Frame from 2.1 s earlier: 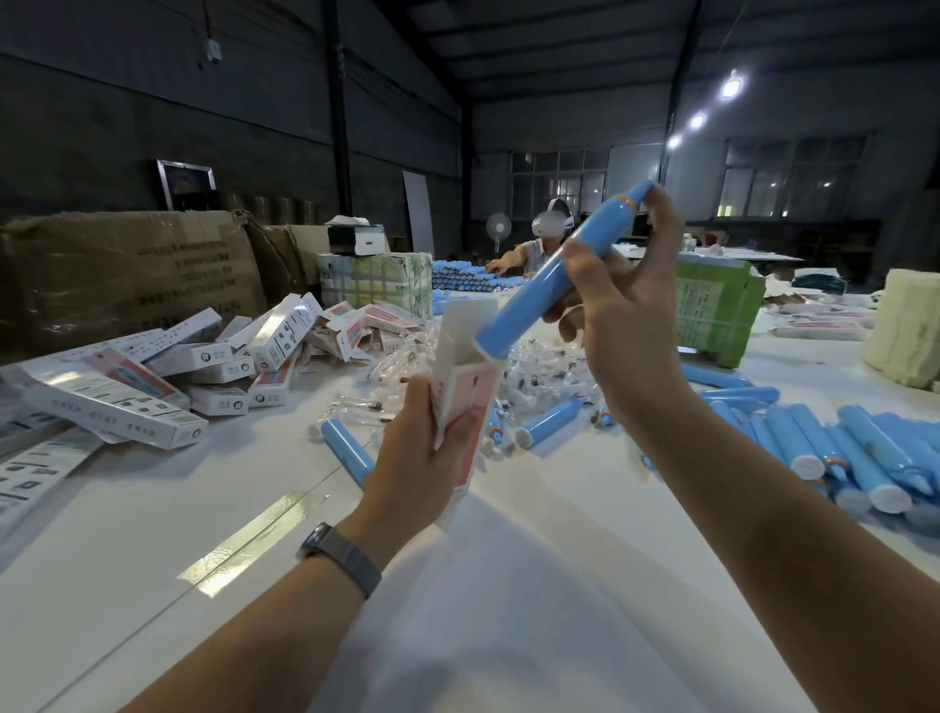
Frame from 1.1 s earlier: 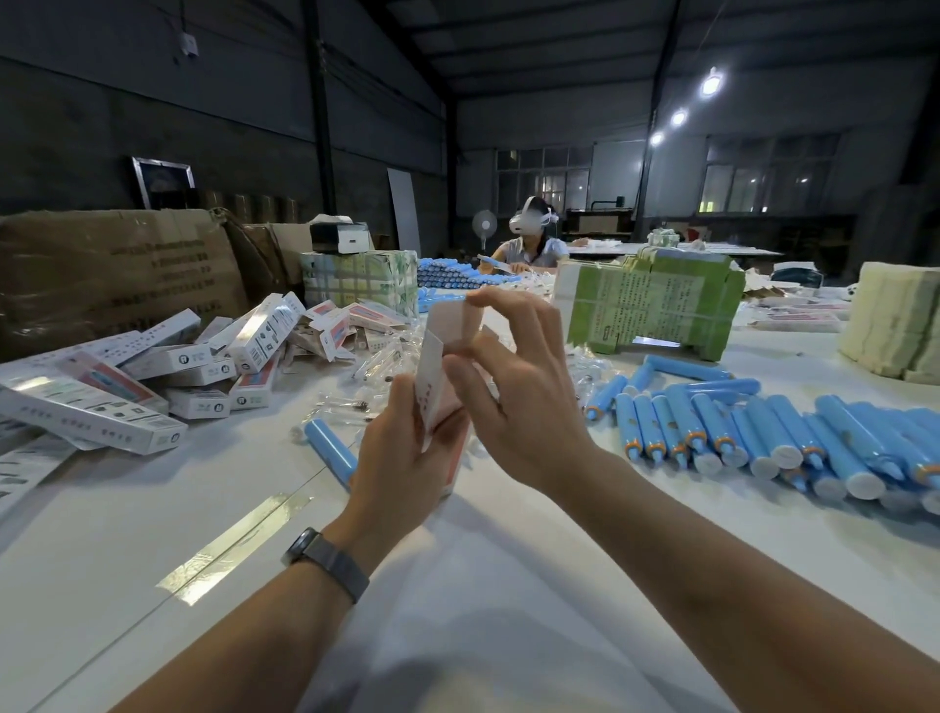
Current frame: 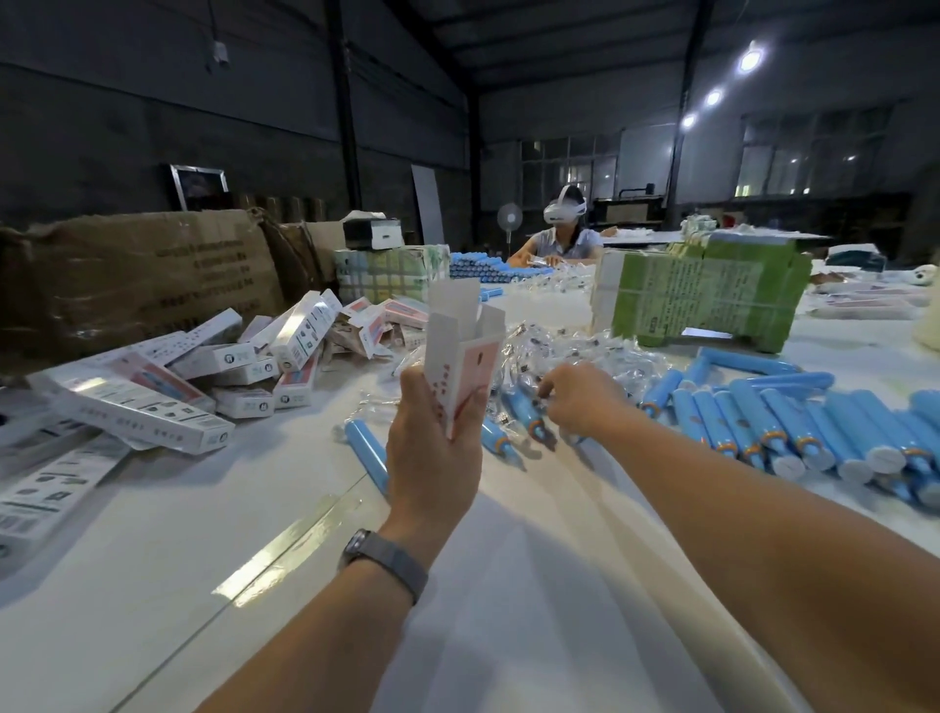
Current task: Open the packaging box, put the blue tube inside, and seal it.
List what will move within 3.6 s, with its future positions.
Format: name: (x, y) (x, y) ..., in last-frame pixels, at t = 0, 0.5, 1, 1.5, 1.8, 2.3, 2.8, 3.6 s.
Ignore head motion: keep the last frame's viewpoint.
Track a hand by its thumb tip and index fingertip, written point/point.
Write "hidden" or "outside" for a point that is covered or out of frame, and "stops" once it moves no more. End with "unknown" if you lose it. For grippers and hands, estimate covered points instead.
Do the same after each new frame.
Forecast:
white and pink toothbrush box: (461, 375) (494, 387) (511, 391) (518, 410) (519, 420) (531, 429) (531, 447) (533, 451)
brush head in clear wrapper: (546, 391) (595, 283) (561, 342) hidden hidden hidden hidden hidden
left hand: (481, 386)/(441, 385) (505, 404)/(470, 393) (526, 408)/(486, 405) (503, 381)/(500, 356) (488, 374)/(493, 338) (503, 374)/(512, 351) (501, 375)/(512, 352) (498, 366)/(506, 353)
right hand: (558, 406)/(540, 399) (607, 252)/(622, 217) (549, 340)/(553, 330) (527, 370)/(537, 307) (519, 377)/(548, 324) (534, 383)/(547, 353) (534, 376)/(538, 354) (518, 359)/(510, 351)

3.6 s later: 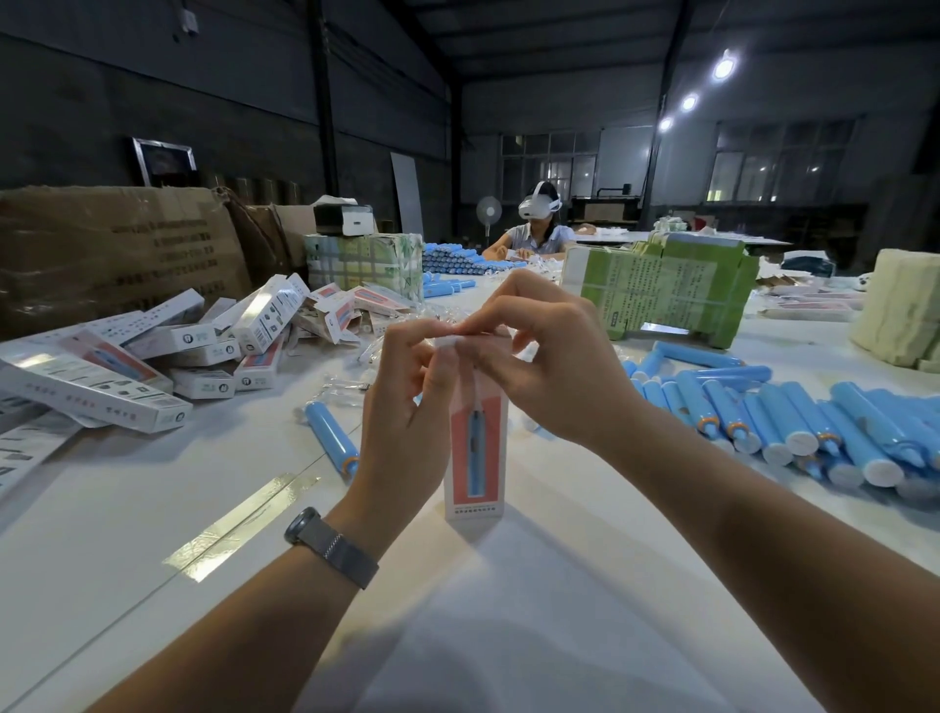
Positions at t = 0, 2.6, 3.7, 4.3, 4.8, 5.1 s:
white and pink toothbrush box: (97, 391) (97, 391) (97, 391) (97, 391) (60, 396) (66, 389)

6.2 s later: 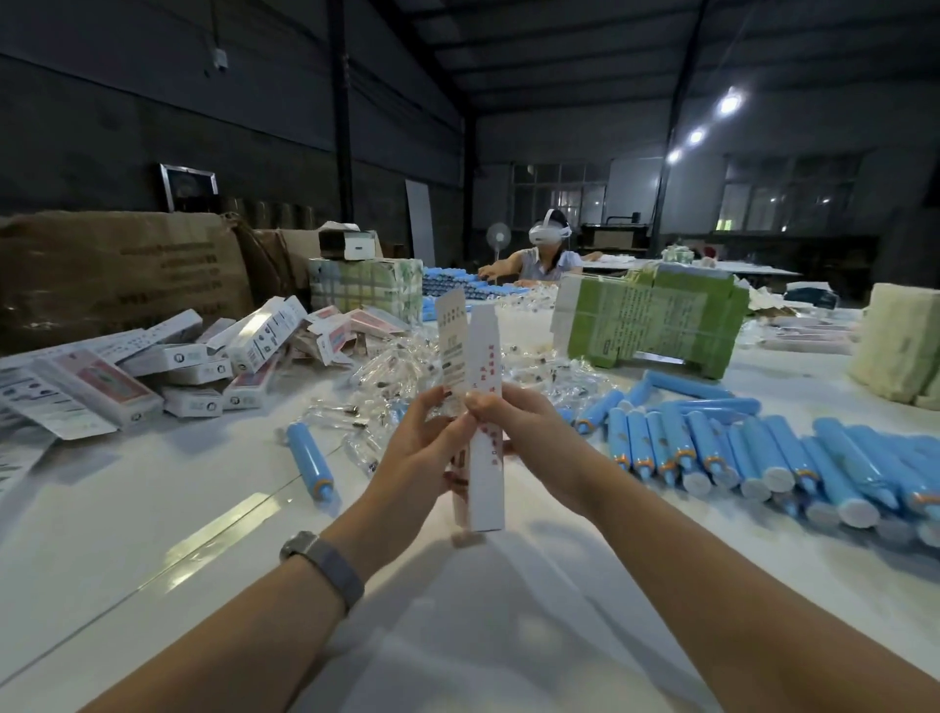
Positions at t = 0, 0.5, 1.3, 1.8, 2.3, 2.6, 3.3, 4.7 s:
white and pink toothbrush box: (477, 416) (425, 402) (443, 410) (452, 398) (449, 396) (460, 396) (454, 393) (434, 387)
blue tube with orange ring: (522, 435) (522, 435) (569, 417) (542, 388) (567, 252) (545, 256) (496, 299) hidden
left hand: (474, 418)/(466, 389) (461, 447)/(444, 395) (474, 413)/(451, 392) (462, 417)/(435, 395) (457, 413)/(426, 391) (467, 413)/(435, 390) (472, 413)/(438, 390) (453, 411)/(418, 397)
right hand: (469, 397)/(450, 393) (525, 401)/(511, 384) (552, 453)/(553, 440) (548, 406)/(561, 367) (541, 283)/(644, 144) (512, 285)/(607, 161) (480, 304)/(524, 224) (561, 264)/(567, 231)

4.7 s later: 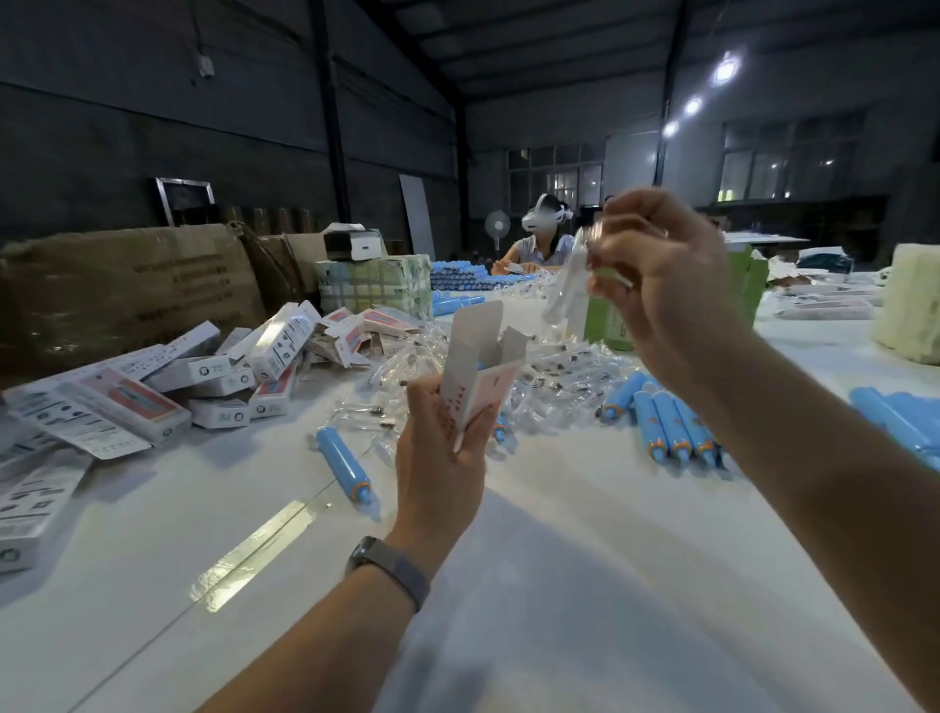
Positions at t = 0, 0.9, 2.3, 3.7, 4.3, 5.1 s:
white and pink toothbrush box: (477, 385) (494, 390) (500, 423) (512, 437) stops
brush head in clear wrapper: (570, 287) (511, 362) hidden hidden hidden hidden
left hand: (488, 407)/(454, 396) (512, 412)/(471, 394) (471, 381)/(487, 348) (481, 389)/(489, 338) (486, 392)/(489, 335) (484, 391)/(496, 339)
right hand: (595, 251)/(603, 217) (530, 351)/(509, 360) (505, 358)/(514, 339) (484, 355)/(483, 350) (489, 340)/(483, 342) (493, 348)/(487, 344)

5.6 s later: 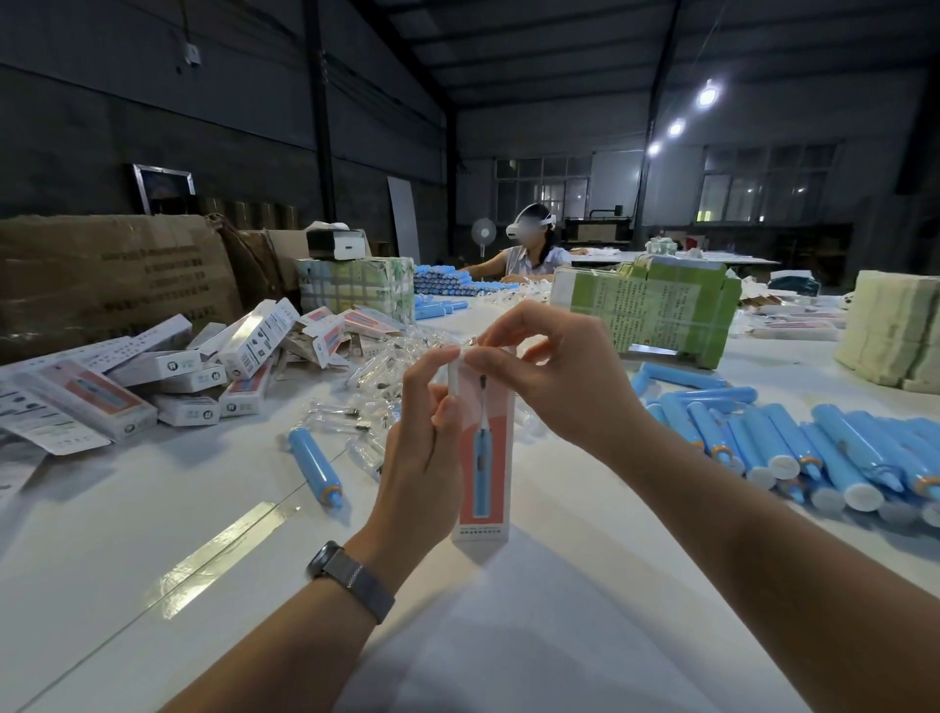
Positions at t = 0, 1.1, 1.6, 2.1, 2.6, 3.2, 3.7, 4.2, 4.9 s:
white and pink toothbrush box: (156, 366) (156, 366) (156, 366) (156, 366) (156, 366) (156, 366) (156, 366) (178, 353) (492, 347)
left hand: (453, 387)/(470, 360) (442, 377)/(440, 345) unknown
right hand: (467, 350)/(483, 350) (453, 399)/(458, 318) unknown

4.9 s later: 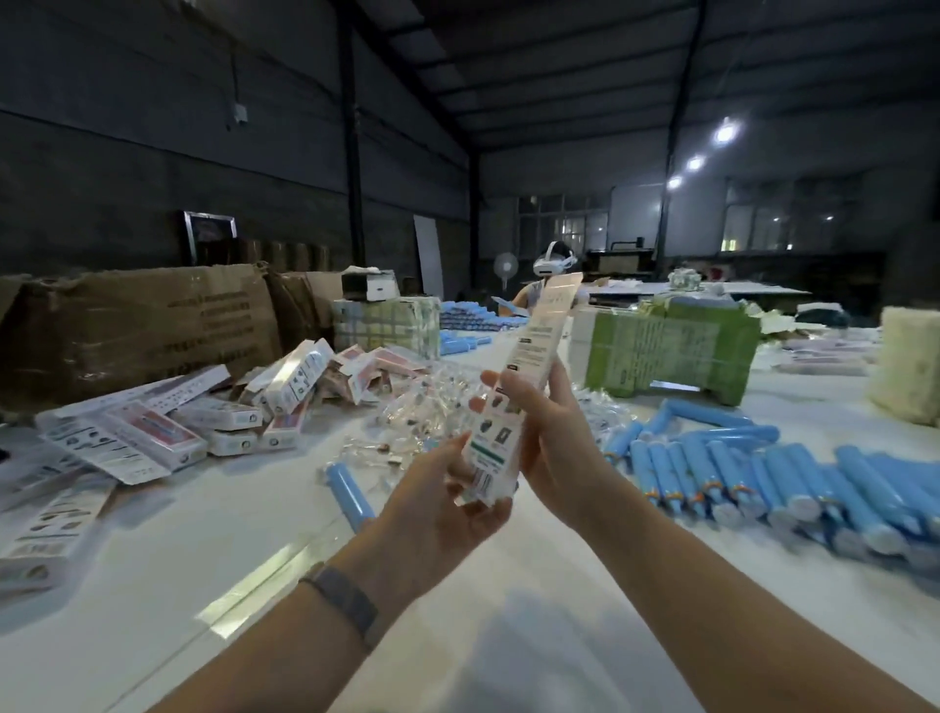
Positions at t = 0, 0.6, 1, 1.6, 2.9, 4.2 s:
white and pink toothbrush box: (517, 394) (554, 478) (513, 483) (513, 465) (475, 424) (499, 431)
blue tube with orange ring: (643, 470) (643, 470) (644, 461) (641, 382) hidden hidden
brush head in clear wrapper: hidden hidden hidden hidden (531, 442) (514, 404)
left hand: (488, 481)/(507, 445) (565, 443)/(528, 420) (528, 454)/(481, 423) (507, 445)/(501, 409) (494, 436)/(468, 408) (510, 450)/(486, 420)
right hand: (498, 378)/(513, 341) (515, 496)/(525, 408) (639, 488)/(646, 474) (689, 325)/(684, 317) (539, 459)/(523, 443) (521, 402)/(524, 387)

